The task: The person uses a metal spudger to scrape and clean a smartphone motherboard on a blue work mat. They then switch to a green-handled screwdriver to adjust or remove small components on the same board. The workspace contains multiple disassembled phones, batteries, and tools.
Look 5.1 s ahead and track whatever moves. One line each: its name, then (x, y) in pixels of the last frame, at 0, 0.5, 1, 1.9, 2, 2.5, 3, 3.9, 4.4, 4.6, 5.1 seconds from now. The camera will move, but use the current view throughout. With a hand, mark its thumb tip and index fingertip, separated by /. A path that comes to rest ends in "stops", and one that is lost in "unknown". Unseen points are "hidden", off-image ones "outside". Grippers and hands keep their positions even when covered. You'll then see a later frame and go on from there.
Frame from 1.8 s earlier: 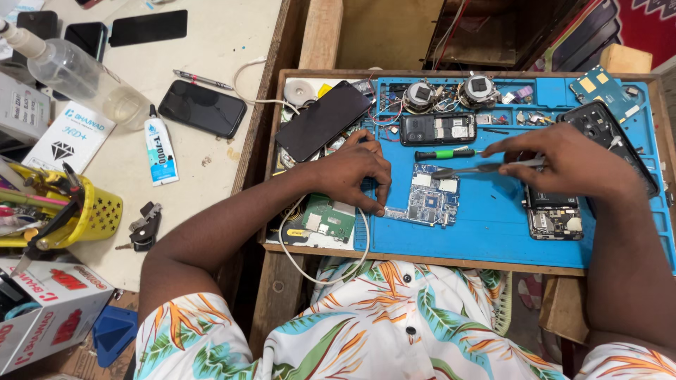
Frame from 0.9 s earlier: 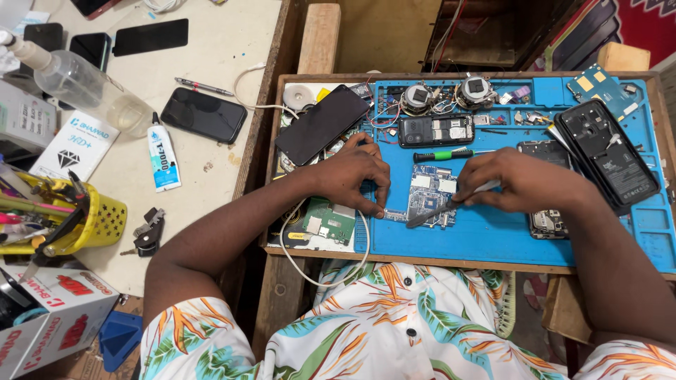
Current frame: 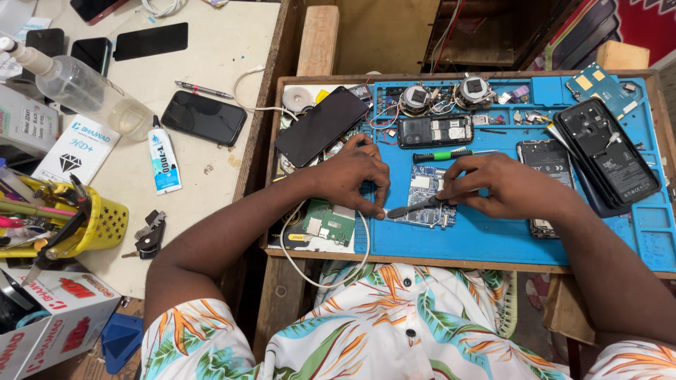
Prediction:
gray brush-like cleaning tool (spudger): (435, 201) (433, 211) (466, 201) (457, 196) (477, 176) (462, 185) (470, 175) (458, 189) (472, 166) (460, 193) (465, 186)
left hand: (378, 224)/(369, 210) (378, 224)/(369, 208) (372, 218)/(364, 204) (373, 217)/(383, 207) (372, 216)/(384, 207) (373, 216)/(385, 207) (373, 217)/(385, 208) (373, 216)/(378, 206) stops
right hand: (461, 206)/(436, 200) (463, 212)/(446, 210) (480, 208)/(461, 200) (489, 193)/(471, 189) (492, 183)/(476, 175) (493, 186)/(468, 182) (492, 180)/(471, 176) (490, 190)/(471, 185) (492, 172)/(473, 166) (486, 193)/(464, 185) (487, 189)/(467, 183)

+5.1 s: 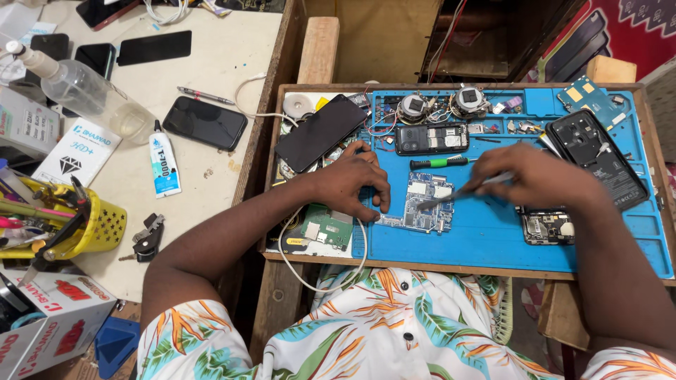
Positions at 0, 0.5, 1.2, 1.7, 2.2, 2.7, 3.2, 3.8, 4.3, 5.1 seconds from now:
gray brush-like cleaning tool (spudger): (464, 192) (470, 200) (439, 205) (433, 213) (428, 216) (470, 201) (462, 206) (462, 196) (478, 176) (462, 179)
right hand: (485, 195)/(466, 189) (488, 203)/(468, 194) (459, 207)/(441, 202) (458, 217)/(430, 209) (462, 219)/(438, 213) (485, 205)/(465, 198) (492, 203)/(472, 195) (497, 195)/(477, 189) (496, 180)/(482, 173) (480, 186)/(465, 178)

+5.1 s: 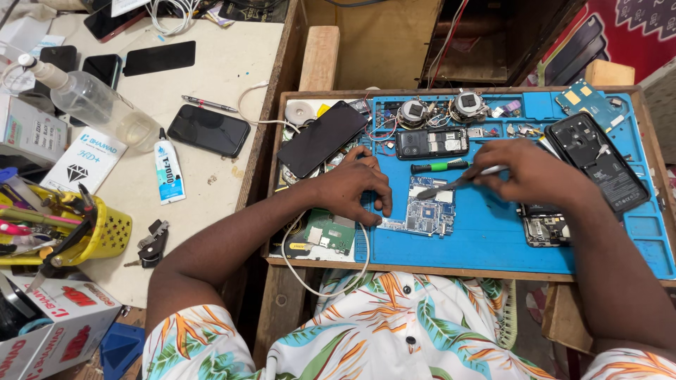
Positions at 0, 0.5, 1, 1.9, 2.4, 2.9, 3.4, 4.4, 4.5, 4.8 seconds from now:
gray brush-like cleaning tool (spudger): (463, 182) (451, 179) (446, 186) (465, 190) (463, 199) (454, 203) (428, 215) (446, 207) (427, 213) (437, 205)
right hand: (481, 188)/(466, 180) (472, 185)/(457, 176) (470, 193)/(455, 184) (480, 198)/(463, 189) (480, 205)/(459, 196) (473, 208)/(454, 202) (459, 219)/(433, 210) (459, 212)/(439, 206) (459, 216)/(429, 208) (467, 209)/(439, 200)

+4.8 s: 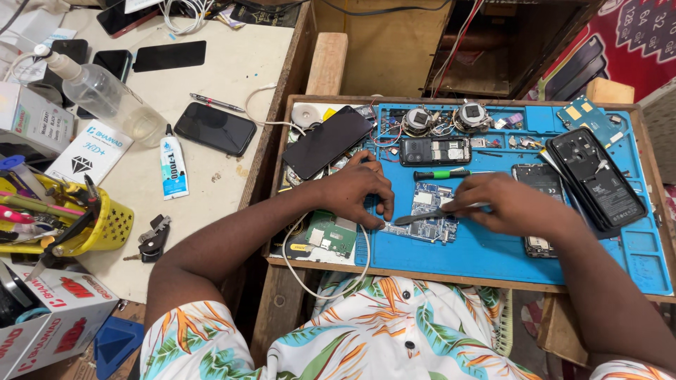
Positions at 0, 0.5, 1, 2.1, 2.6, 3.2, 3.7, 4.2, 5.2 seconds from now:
gray brush-like cleaning tool (spudger): (443, 212) (449, 214) (460, 210) (457, 210) (463, 203) (460, 197) (472, 185) (464, 190) (458, 192)
right hand: (472, 217)/(445, 208) (471, 220)/(446, 210) (477, 216)/(454, 208) (488, 207)/(468, 204) (488, 203)/(468, 199) (493, 195)/(473, 190) (500, 190)/(478, 182) (493, 197)/(469, 189) (485, 197)/(465, 190)

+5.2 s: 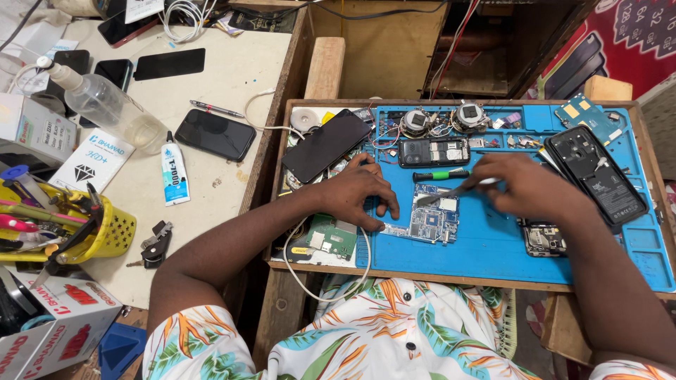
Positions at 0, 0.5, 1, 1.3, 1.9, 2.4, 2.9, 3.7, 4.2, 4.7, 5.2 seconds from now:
gray brush-like cleaning tool (spudger): (458, 191) (464, 183) (451, 204) (454, 210) (465, 197) (439, 216) (434, 211) (452, 218) (452, 219) (443, 223) (458, 215)
right hand: (486, 196)/(466, 189) (495, 192)/(472, 179) (485, 203)/(463, 197) (490, 204)/(467, 199) (491, 200)/(466, 195) (473, 214)/(449, 208) (467, 216)/(441, 209) (475, 218)/(448, 213) (479, 216)/(453, 213) (473, 219)/(445, 216) (484, 214)/(465, 212)

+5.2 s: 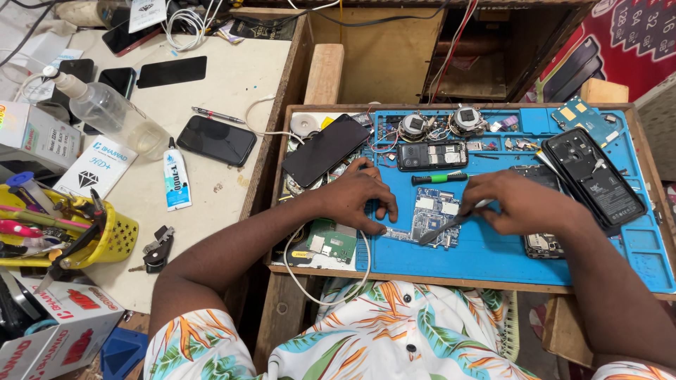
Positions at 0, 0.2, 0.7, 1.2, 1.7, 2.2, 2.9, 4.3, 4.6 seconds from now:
gray brush-like cleaning tool (spudger): (457, 218) (475, 202) (478, 192) (470, 193) (465, 198) (458, 204) (449, 204) stops
right hand: (483, 217)/(464, 215) (496, 202)/(478, 195) (502, 195)/(487, 186) (497, 194)/(478, 189) (491, 200)/(473, 195) (492, 204)/(471, 199) (484, 207)/(462, 199) (476, 208)/(454, 193) (474, 209)/(454, 194)

